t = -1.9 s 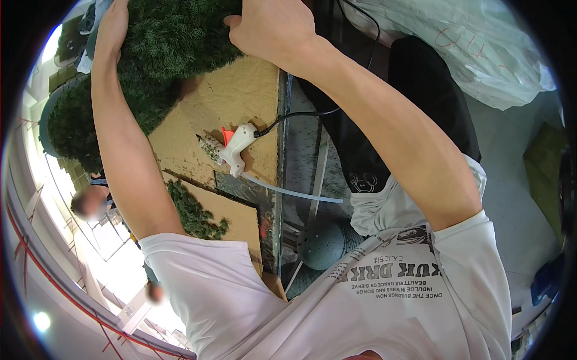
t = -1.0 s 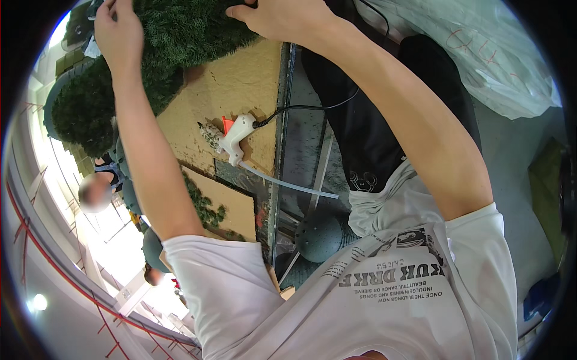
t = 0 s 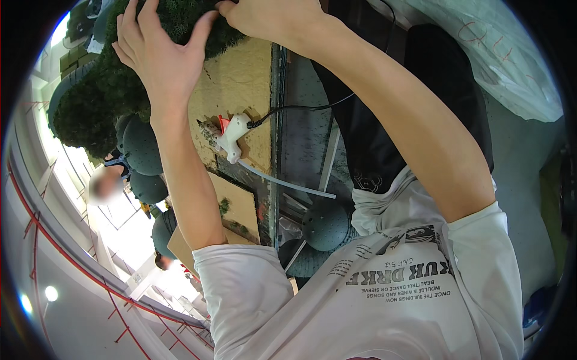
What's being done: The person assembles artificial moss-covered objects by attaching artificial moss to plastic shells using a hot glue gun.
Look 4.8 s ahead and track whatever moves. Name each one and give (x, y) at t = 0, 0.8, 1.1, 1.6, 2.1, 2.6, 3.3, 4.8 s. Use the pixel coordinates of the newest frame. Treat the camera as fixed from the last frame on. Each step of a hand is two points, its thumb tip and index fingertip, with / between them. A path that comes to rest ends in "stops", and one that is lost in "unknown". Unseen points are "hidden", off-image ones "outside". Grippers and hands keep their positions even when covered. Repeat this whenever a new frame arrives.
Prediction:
moss-covered dome shell: (185, 16) (181, 13) (175, 19) (174, 24) (176, 20) (175, 24) (176, 14) (180, 20)
left hand: (193, 16)/outside (205, 6)/outside (200, 9)/outside (185, 14)/outside unknown
right hand: (231, 0)/outside (227, 3)/outside (225, 7)/outside (215, 8)/outside (201, 21)/(230, 7) (225, 5)/outside (220, 7)/outside outside

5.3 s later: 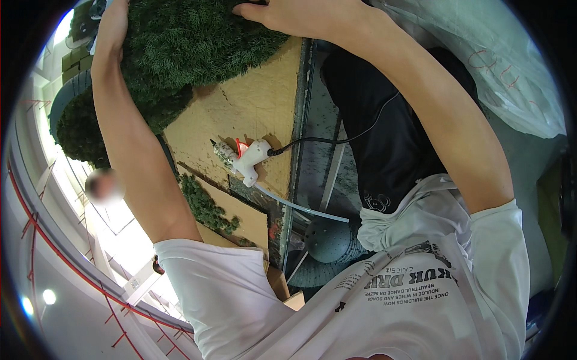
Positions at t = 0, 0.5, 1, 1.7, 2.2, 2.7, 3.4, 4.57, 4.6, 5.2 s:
moss-covered dome shell: (198, 34) (204, 39) (202, 37) (198, 38) (196, 41) (207, 37) (236, 58) stops
small green moss sprig: hidden hidden hidden hidden hidden (300, 27) (319, 138) (308, 213) (309, 213) (348, 246)
right hand: (246, 9)/outside (235, 7)/outside (251, 4)/outside (243, 9)/outside (243, 12)/(254, 5) (307, 28)/(309, 23) (323, 134)/(311, 121) (304, 207)/(306, 202) (304, 208)/(307, 203) (346, 250)/(352, 246)

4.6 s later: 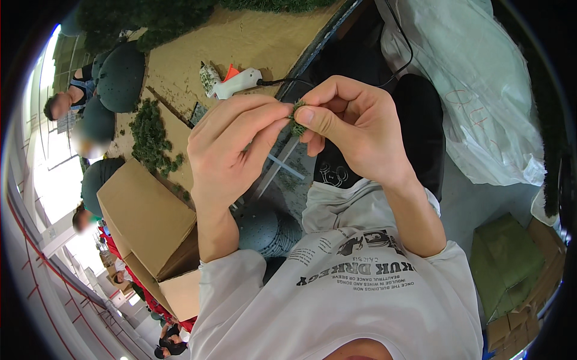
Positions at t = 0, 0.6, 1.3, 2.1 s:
white hot glue gun: (227, 85) (227, 85) (227, 85) (214, 92)
small green moss sprig: (297, 121) (312, 187) (321, 195) (172, 168)
left hand: (274, 117)/(277, 105) (299, 195)/(297, 190) (289, 211)/(291, 200) (170, 169)/(166, 171)
right hand: (298, 109)/(298, 111) (312, 186)/(317, 186) (325, 195)/(326, 186) (235, 96)/(226, 80)

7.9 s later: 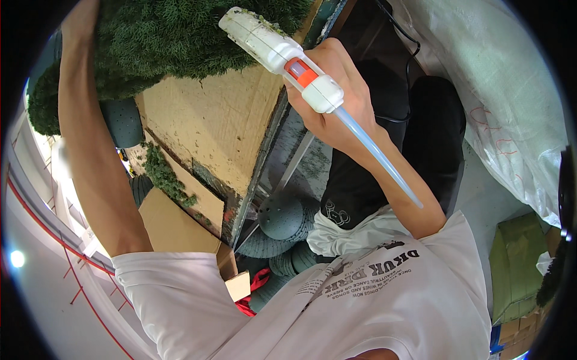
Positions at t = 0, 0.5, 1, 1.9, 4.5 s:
white hot glue gun: (284, 58) (251, 151) (201, 156) hidden (207, 152)
right hand: (286, 79)/(295, 67) (274, 152)/(270, 130) (227, 163)/(214, 149) (297, 146)/(285, 135) outside/(252, 8)

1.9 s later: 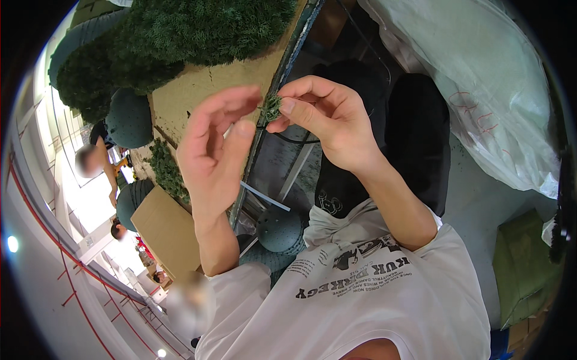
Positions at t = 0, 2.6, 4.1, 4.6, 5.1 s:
moss-covered dome shell: (215, 22) (206, 27) (203, 22) (202, 24) (200, 28)
right hand: (284, 104)/(275, 99) (251, 5)/(255, 12) (242, 5)/(260, 10) (249, 6)/(257, 9) (245, 13)/(258, 14)

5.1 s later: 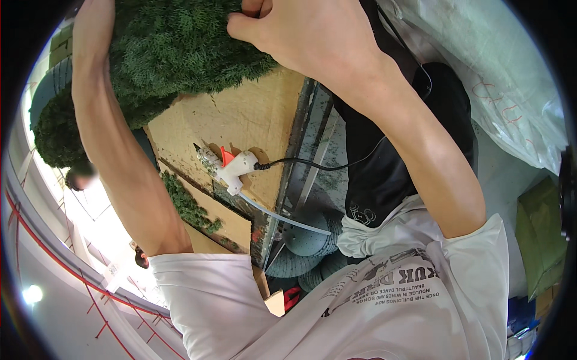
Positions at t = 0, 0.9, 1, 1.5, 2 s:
moss-covered dome shell: (188, 43) (212, 14) (222, 24) stops
right hand: (248, 16)/(264, 16) (362, 131)/(357, 129) (349, 138)/(344, 133) (322, 155)/(315, 151) (263, 122)/(256, 108)

